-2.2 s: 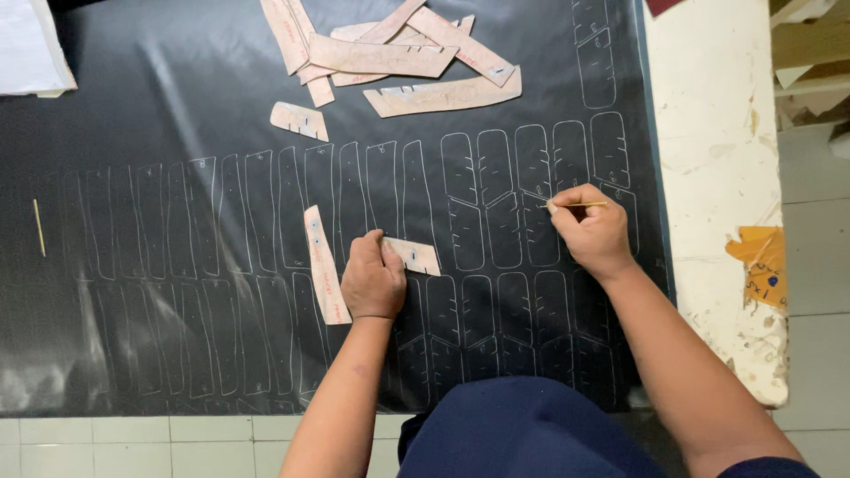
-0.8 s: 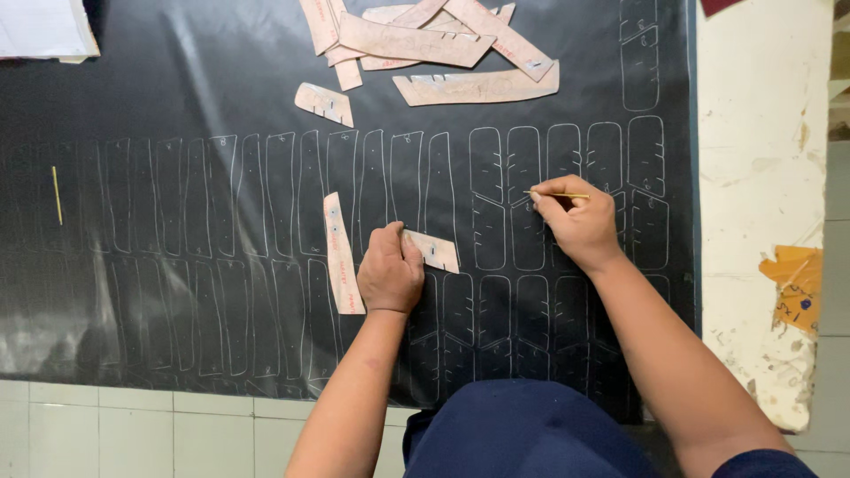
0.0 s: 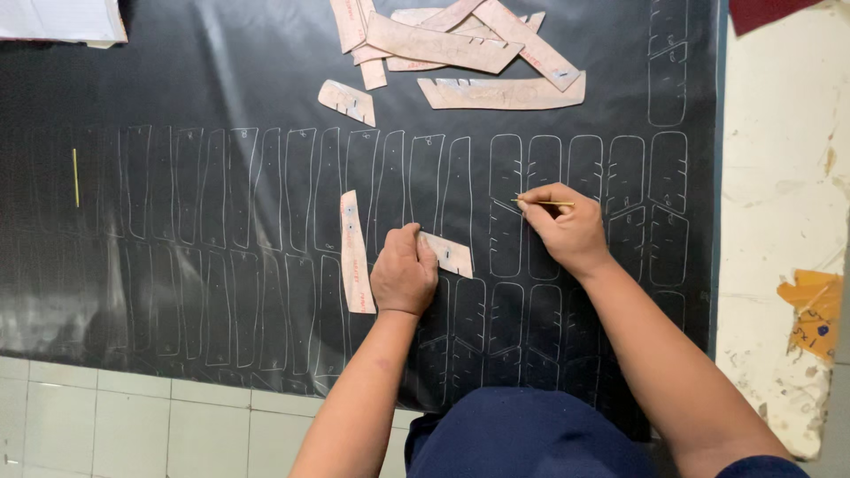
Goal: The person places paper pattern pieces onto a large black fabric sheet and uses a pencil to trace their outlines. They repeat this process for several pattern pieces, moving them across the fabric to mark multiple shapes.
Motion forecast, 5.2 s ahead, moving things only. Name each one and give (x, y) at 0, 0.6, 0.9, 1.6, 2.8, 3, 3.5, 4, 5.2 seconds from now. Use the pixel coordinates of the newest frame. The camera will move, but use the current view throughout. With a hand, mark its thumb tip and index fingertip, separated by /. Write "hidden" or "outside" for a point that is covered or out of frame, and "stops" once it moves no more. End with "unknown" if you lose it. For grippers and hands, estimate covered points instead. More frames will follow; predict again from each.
thin yellow pencil: (545, 203) (547, 212) (545, 213) (672, 278) (715, 344) (692, 352) (671, 353) (631, 348) (608, 344)
short notched paper pattern piece: (446, 255) (448, 256) (448, 256) (447, 244) (455, 228) (453, 230) (452, 233) (453, 234) (464, 235)
left hand: (424, 240)/(417, 225) (426, 243)/(419, 226) (425, 241)/(418, 226) (425, 231)/(418, 215) (442, 237)/(433, 199) (441, 238)/(431, 200) (440, 242)/(431, 204) (443, 243)/(432, 205) (453, 244)/(442, 206)
right hand: (524, 206)/(523, 200) (524, 215)/(524, 211) (525, 218)/(522, 212) (646, 268)/(650, 265) (695, 328)/(700, 328) (669, 336)/(676, 338) (650, 337)/(654, 336) (610, 337)/(616, 334) (586, 333)/(589, 329)

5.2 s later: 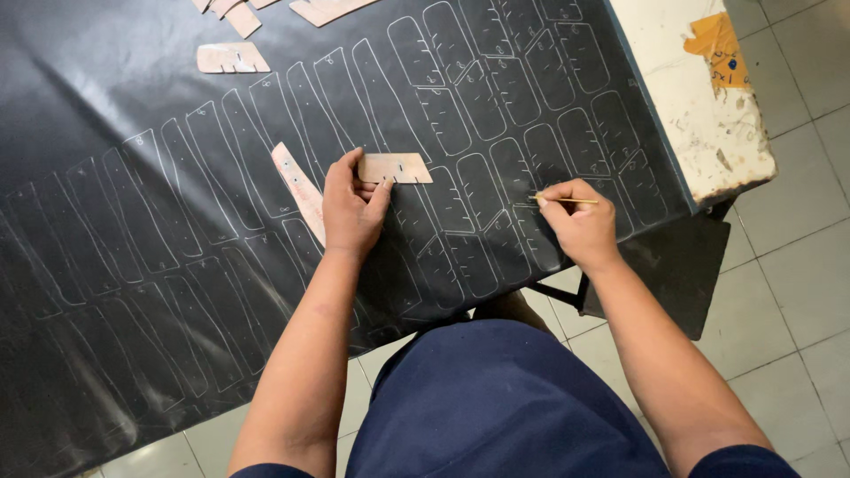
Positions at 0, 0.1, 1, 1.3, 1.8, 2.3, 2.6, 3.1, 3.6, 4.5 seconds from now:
thin yellow pencil: (564, 200) (558, 206) (514, 221) (504, 222) (484, 228) (463, 233) (471, 231) (566, 235) (603, 175) hidden
short notched paper pattern piece: (394, 169) (395, 168) (396, 156) (398, 156) (399, 155) (400, 155) (397, 155) (390, 149) (403, 181) (393, 208)
left hand: (389, 182)/(361, 151) (390, 182)/(362, 149) (377, 171)/(362, 153) (379, 170)/(363, 151) (379, 169)/(364, 151) (382, 169)/(366, 150) (379, 170)/(363, 152) (374, 160)/(356, 144) (383, 198)/(364, 180) (369, 223)/(361, 207)
right hand: (542, 201)/(543, 196) (536, 208)/(538, 203) (492, 227)/(491, 221) (484, 227)/(482, 222) (466, 236)/(462, 230) (447, 241)/(444, 236) (452, 240)/(451, 237) (574, 224)/(561, 211) (597, 179)/(593, 164) (537, 121)/(545, 89)

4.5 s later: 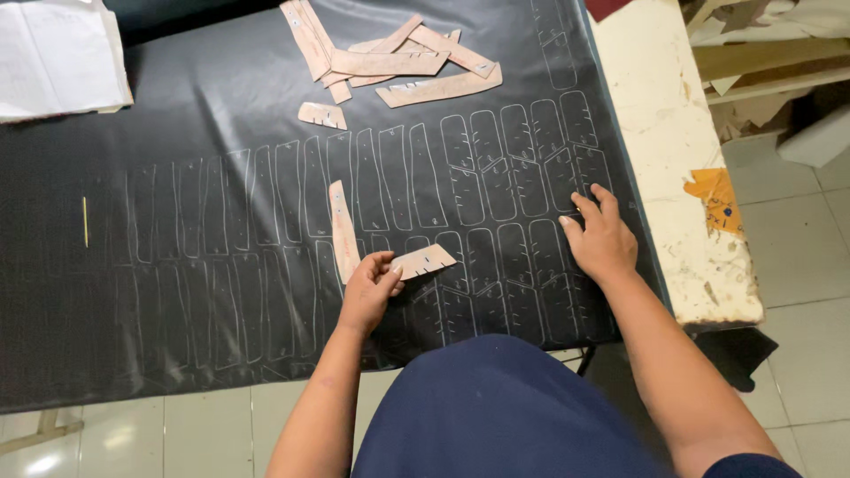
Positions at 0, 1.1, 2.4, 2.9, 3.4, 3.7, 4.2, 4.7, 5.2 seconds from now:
thin yellow pencil: hidden (529, 228) (544, 213) (522, 195) (522, 195) (522, 196) (525, 193) (532, 167) hidden
right hand: (564, 221)/(577, 197) (513, 236)/(524, 210) (515, 231)/(556, 185) (500, 211)/(521, 170) (499, 211)/(521, 171) (499, 212)/(521, 172) (504, 212)/(524, 173) (498, 208)/(551, 121) (487, 208)/(494, 187)

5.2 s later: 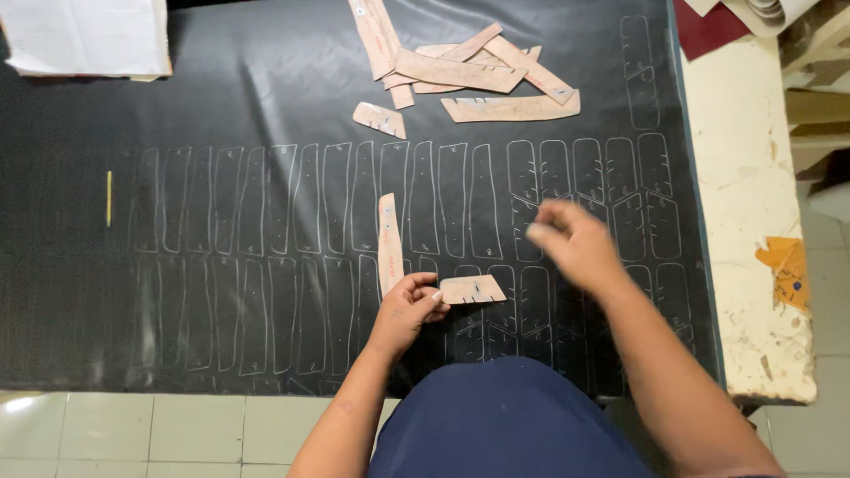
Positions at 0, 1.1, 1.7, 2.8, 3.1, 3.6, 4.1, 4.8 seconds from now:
thin yellow pencil: hidden hidden hidden (572, 356) (569, 355) (589, 367) (585, 373) (580, 382)
thin yellow pencil: (109, 198) (109, 198) (109, 198) (109, 198) (109, 198) (109, 198) (109, 198) (21, 233)
short notched paper pattern piece: (471, 289) (568, 211) (471, 168) stops
large black fabric sheet: (359, 210) (359, 210) (359, 210) (360, 195) (364, 195) (361, 206) (364, 194) (368, 191)
left hand: (435, 294)/(436, 277) (414, 366)/(381, 323) (364, 369)/(340, 364) (251, 331)/(266, 346) (247, 333)/(260, 351) (272, 364)/(282, 383) (80, 256)/(48, 254) (86, 245)/(60, 243)
right hand: (534, 233)/(542, 210) (574, 223)/(580, 203) (528, 305)/(526, 307) (544, 332)/(543, 347) (540, 337)/(540, 352) (559, 351)/(559, 364) (572, 339)/(569, 352) (560, 349)/(554, 362)

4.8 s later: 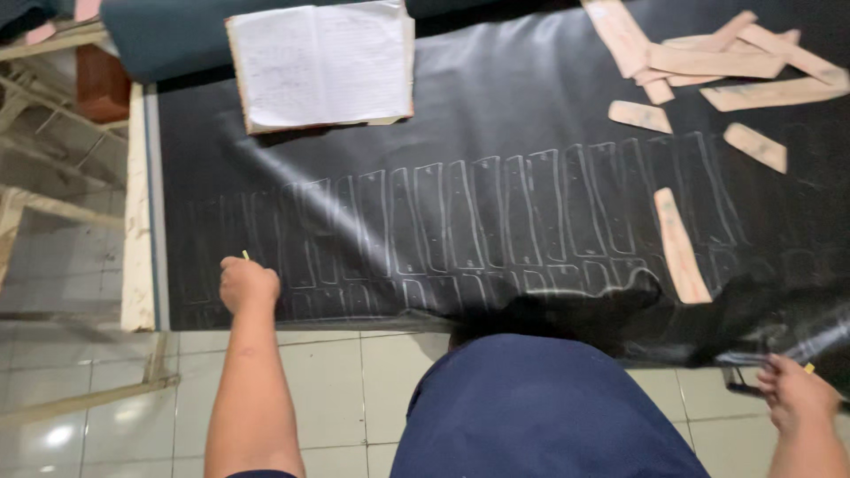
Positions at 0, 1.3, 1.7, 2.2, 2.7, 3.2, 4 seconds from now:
thin yellow pencil: (806, 369) hidden hidden (696, 209) (578, 138) (460, 67) (436, 10)
thin yellow pencil: (246, 256) (188, 339) (282, 275) (397, 197) (393, 204) (388, 212) (133, 171)
long tapered paper pattern piece: (680, 247) (680, 247) (680, 247) (720, 202) (676, 163) (615, 174) hidden
large black fabric sheet: (498, 199) (473, 183) (492, 187) (466, 182) stops
blue-grey fabric roll: (266, 27) (266, 27) (266, 27) (266, 27) (266, 27) (266, 27) outside
left hand: (258, 269)/(234, 268) (220, 325)/(234, 336) (224, 326)/(237, 352) (389, 206)/(367, 188) (423, 228)/(406, 210) (394, 226)/(380, 212) (194, 188)/(155, 195)
right hand: (769, 338)/(766, 352) (658, 293)/(656, 315) (662, 298)/(674, 322) (671, 229)/(687, 198) (654, 155)/(662, 132) (462, 77)/(445, 38) (432, 41)/outside

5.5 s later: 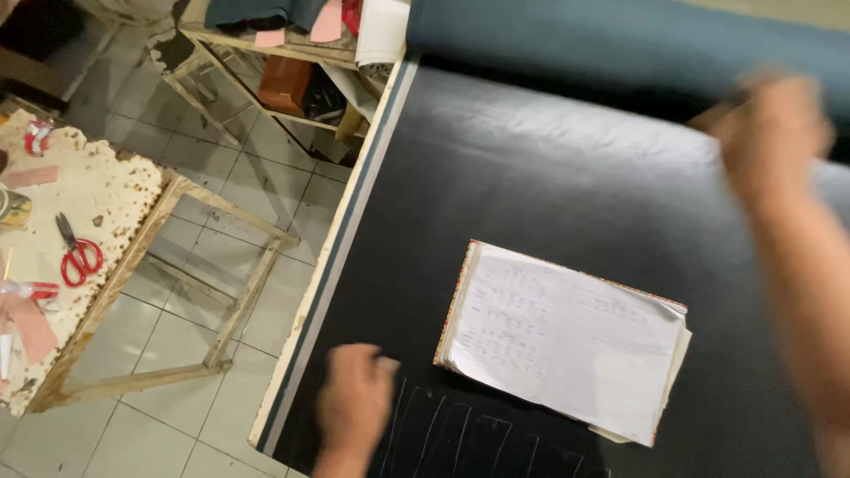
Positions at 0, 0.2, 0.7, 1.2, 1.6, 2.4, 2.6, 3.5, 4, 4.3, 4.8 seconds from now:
thin yellow pencil: hidden (533, 388) (630, 213) hidden hidden hidden hidden outside outside outside hidden
blue-grey fabric roll: (651, 53) (699, 36) stops
open notebook: (563, 340) (567, 335) (713, 178) (775, 151) stops
left hand: (391, 365)/(372, 350) (471, 378)/(448, 333) (489, 350)/(470, 323) (484, 370)/(498, 356) (575, 360)/(553, 307) (516, 357)/(508, 315) (514, 351)/(508, 310) (450, 465)/(459, 421) (441, 412)/(431, 384) (492, 413)/(480, 382) (485, 411)/(473, 377)
right hand: (704, 135)/(720, 122) (531, 382)/(521, 337) (637, 207)/(607, 190) (627, 287)/(627, 261) (626, 302)/(625, 298) (734, 260)/(753, 247) (683, 364)/(703, 346) outside outside outside outside

